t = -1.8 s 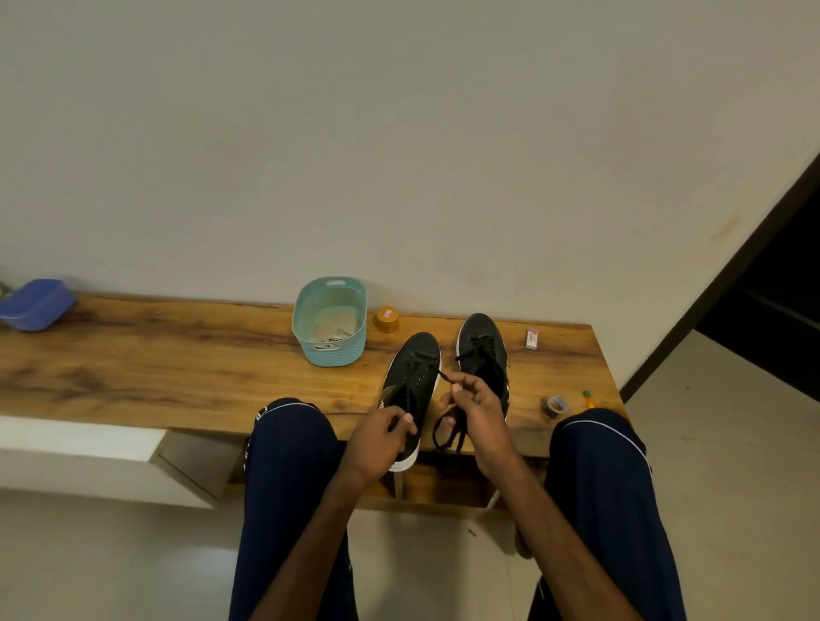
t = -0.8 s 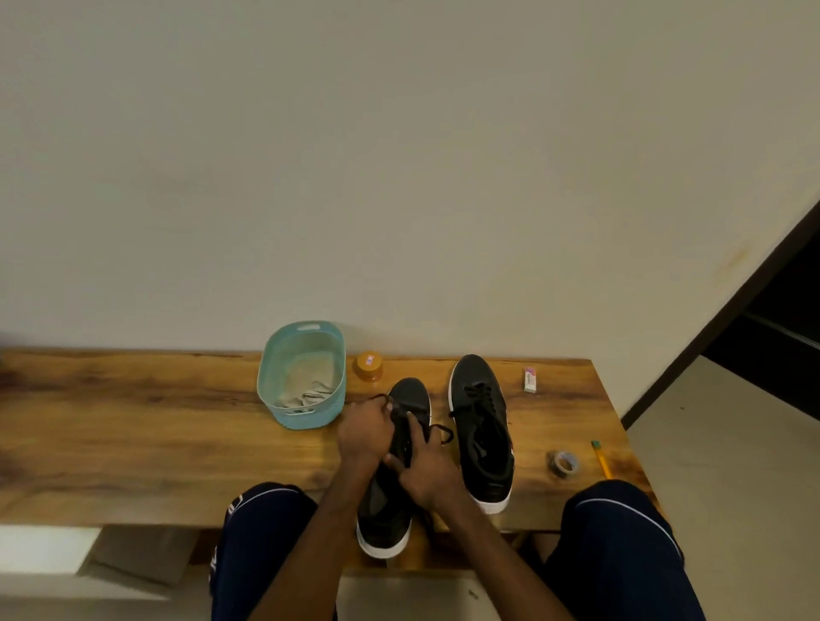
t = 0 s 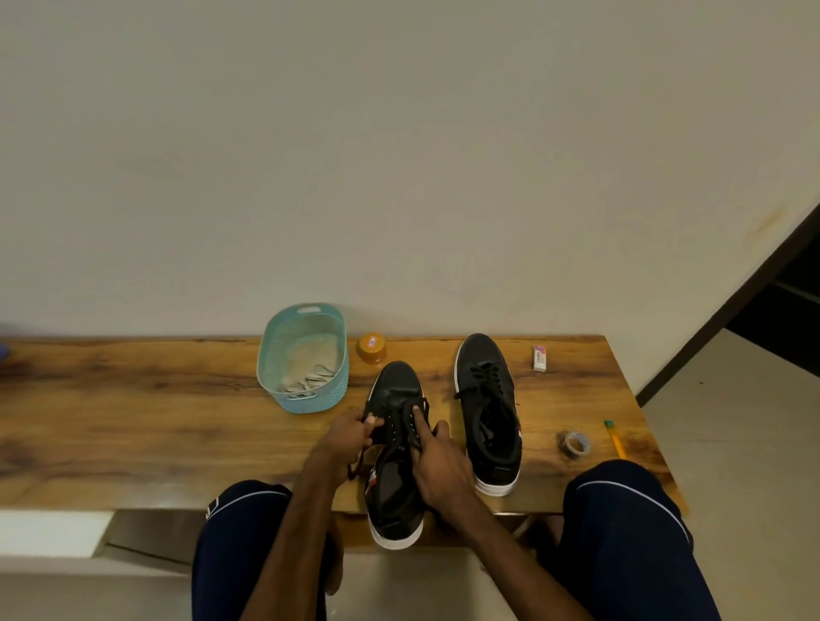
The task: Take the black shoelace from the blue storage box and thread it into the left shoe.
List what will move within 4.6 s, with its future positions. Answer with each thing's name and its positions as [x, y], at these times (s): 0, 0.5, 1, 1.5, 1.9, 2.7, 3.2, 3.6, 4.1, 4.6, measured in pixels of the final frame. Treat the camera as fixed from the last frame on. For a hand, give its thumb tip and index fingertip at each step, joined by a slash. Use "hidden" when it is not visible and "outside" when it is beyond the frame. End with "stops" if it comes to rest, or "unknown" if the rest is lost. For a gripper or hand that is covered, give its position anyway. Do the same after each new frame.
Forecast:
black sneaker with white sole: [396, 453] [396, 461] [394, 503] [394, 503] [394, 503] [396, 459] [398, 457] [393, 461] stops
black shoelace: [370, 425] [358, 455] [358, 529] [334, 470] [307, 426] [382, 408] [374, 431] [361, 444] [401, 453] [394, 486]
left hand: [371, 420]/[382, 421] [351, 429]/[347, 432] [242, 399]/[279, 375] outside unknown
right hand: [408, 442]/[418, 402] [410, 433]/[424, 420] [450, 400]/[412, 377] [309, 116]/[275, 228] [191, 88]/[205, 192] [390, 425]/[401, 391] [399, 429]/[410, 399] [401, 432]/[405, 395] [410, 487]/[391, 477] [412, 558]/[399, 565]

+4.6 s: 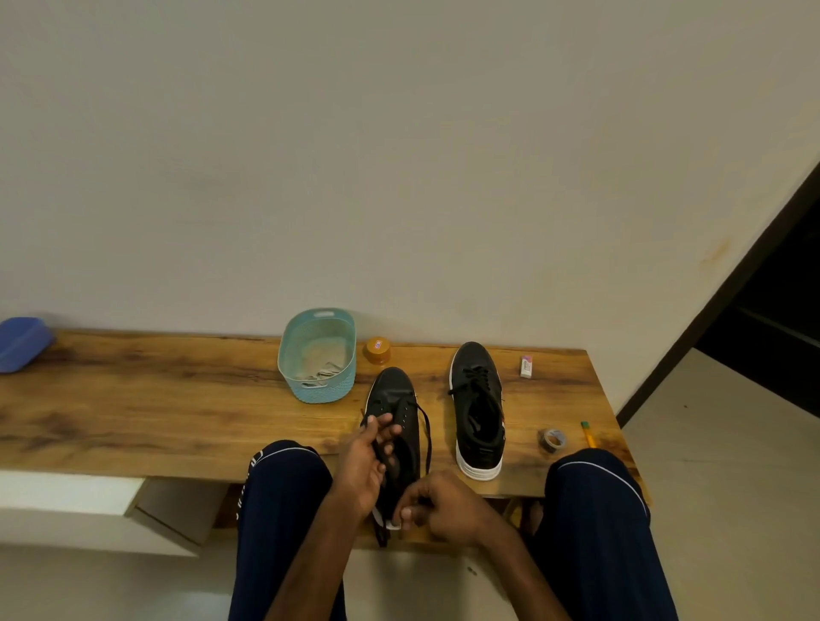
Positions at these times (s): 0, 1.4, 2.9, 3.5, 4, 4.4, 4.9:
black sneaker with white sole: [400, 446] [394, 447] [392, 421] stops
black shoelace: [393, 455] [385, 440] [377, 243] [367, 229] [377, 240] [384, 232] [385, 264]
left hand: [375, 419]/[394, 418] [378, 402]/[376, 408] outside outside outside outside outside
right hand: [405, 513]/[394, 519] [407, 426]/[399, 410] outside/[295, 26] outside outside outside outside

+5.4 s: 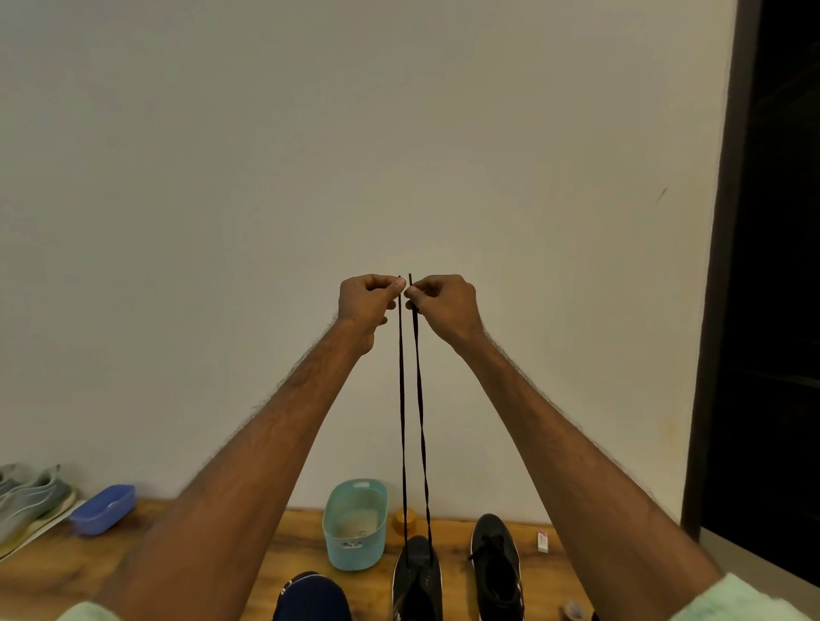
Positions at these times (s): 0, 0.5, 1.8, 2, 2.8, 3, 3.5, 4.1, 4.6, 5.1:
black sneaker with white sole: [416, 595] [416, 595] [418, 610] [420, 612] [430, 611] [431, 610] [430, 608] [430, 603] [429, 600] [429, 595]
black shoelace: [413, 416] [425, 422] [446, 574] [450, 581] [416, 578] [419, 578] [409, 567] [416, 566] [415, 581] [394, 576]
left hand: [403, 280]/[401, 283] [361, 294]/[360, 298] [410, 557]/[393, 565] [424, 574]/[409, 574] [404, 582]/[413, 579] [409, 574]/[417, 580] [390, 551]/[394, 553] [409, 553]/[416, 565] [419, 585]/[410, 589] [394, 533]/[388, 549]
right hand: [408, 289]/[408, 292] [420, 298]/[418, 301] [442, 544]/[439, 549] [446, 555]/[443, 559] [425, 578]/[423, 583] [426, 577]/[425, 585] [426, 586]/[426, 576] [436, 582]/[446, 584] stops

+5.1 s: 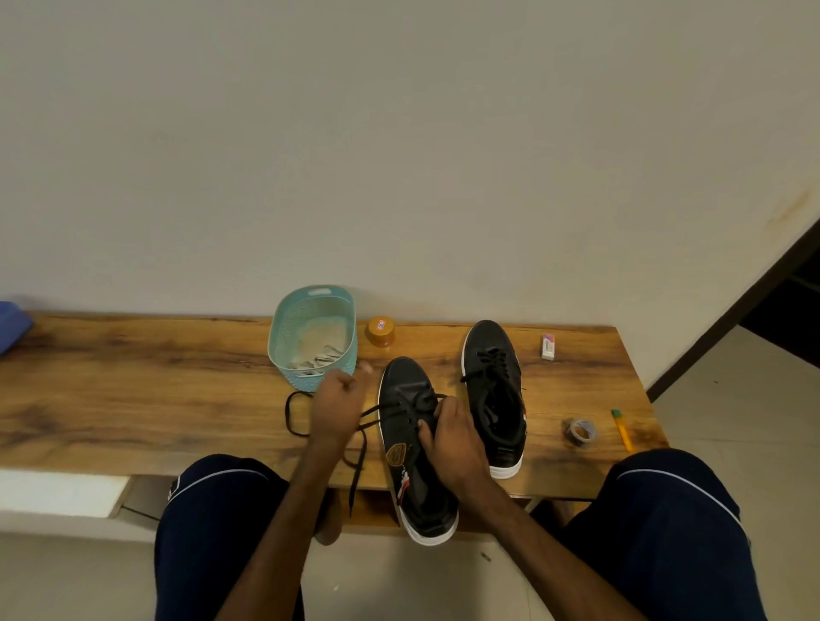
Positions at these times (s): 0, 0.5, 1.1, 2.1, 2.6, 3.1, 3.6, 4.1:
black shoelace: [365, 417] [356, 416] [328, 410] [357, 408] [369, 448] [348, 420] [377, 442] [377, 456]
left hand: [362, 369]/[356, 385] [339, 369]/[347, 383] [377, 412]/[369, 397] [330, 340]/[341, 332] [399, 379]/[395, 404] [285, 363]/[272, 382] [407, 386]/[411, 405] [410, 393]/[415, 404]
right hand: [421, 418]/[436, 409] [421, 418]/[437, 411] [422, 418]/[436, 411] [359, 433]/[350, 437] [391, 391]/[381, 405] [440, 376]/[428, 377] [426, 389]/[434, 386] [423, 388]/[416, 384]

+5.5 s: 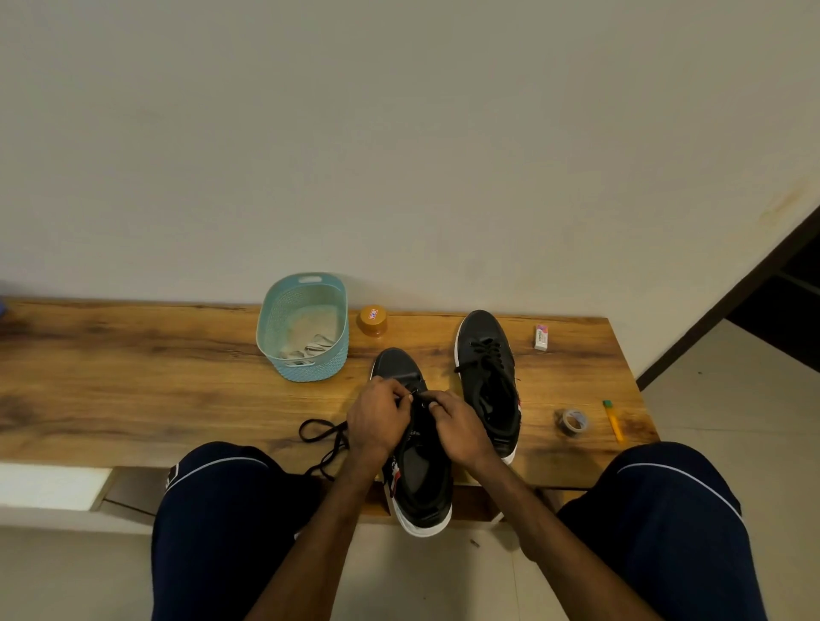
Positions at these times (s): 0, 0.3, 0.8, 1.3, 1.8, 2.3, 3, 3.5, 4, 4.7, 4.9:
black shoelace: [337, 433] [338, 431] [337, 430] [337, 430] [341, 428] [422, 399] [440, 426] [426, 420] [425, 413] [450, 440] [448, 443]
left hand: [407, 392]/[406, 393] [408, 392]/[407, 395] [408, 393]/[405, 396] [412, 395]/[411, 398] [414, 402]/[415, 396] [410, 440]/[360, 409] [414, 439]/[358, 408] [414, 441]/[365, 407] [412, 439]/[364, 408] [407, 431]/[374, 405] [402, 414]/[390, 408]
right hand: [433, 403]/[420, 395] [440, 405]/[425, 395] [441, 408]/[423, 394] [442, 408]/[423, 394] [429, 400]/[430, 408] [497, 339]/[487, 344] [491, 471]/[490, 473] [429, 417]/[438, 427] [426, 411]/[442, 407] [473, 469]/[482, 475] [480, 415]/[481, 433]

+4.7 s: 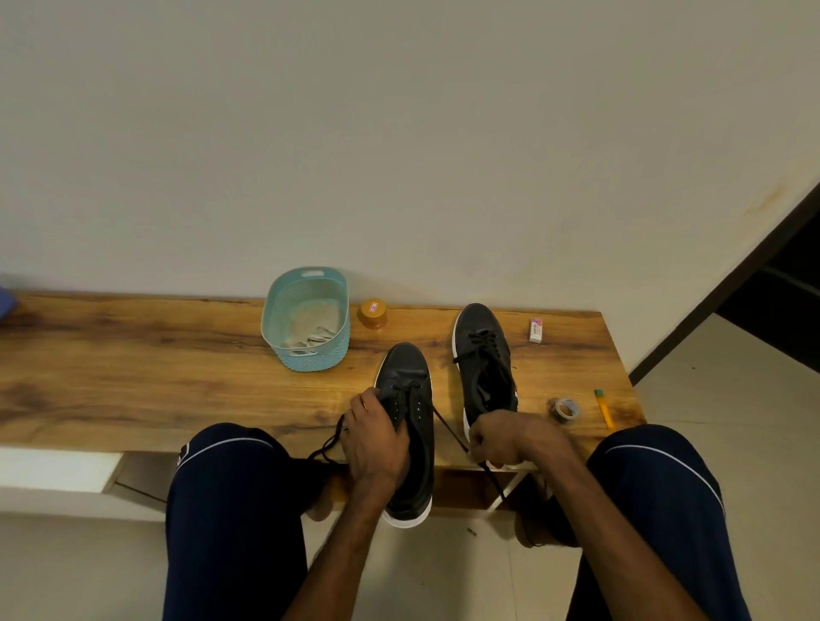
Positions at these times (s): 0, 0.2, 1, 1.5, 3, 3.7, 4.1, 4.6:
black shoelace: [446, 424] [444, 427] [394, 398] [394, 400] [340, 396] [360, 401] [358, 422] [384, 425]
left hand: [406, 416]/[374, 392] [400, 400]/[389, 394] [381, 405]/[388, 404] [381, 393]/[391, 401] [245, 342]/[273, 356] [352, 401]/[339, 409] [364, 428]/[354, 444] [382, 399]/[376, 400]
right hand: [468, 451]/[477, 457] [475, 400]/[475, 417] [403, 398]/[405, 384] [399, 400]/[403, 390] [401, 417]/[415, 380] [402, 418]/[428, 376] stops

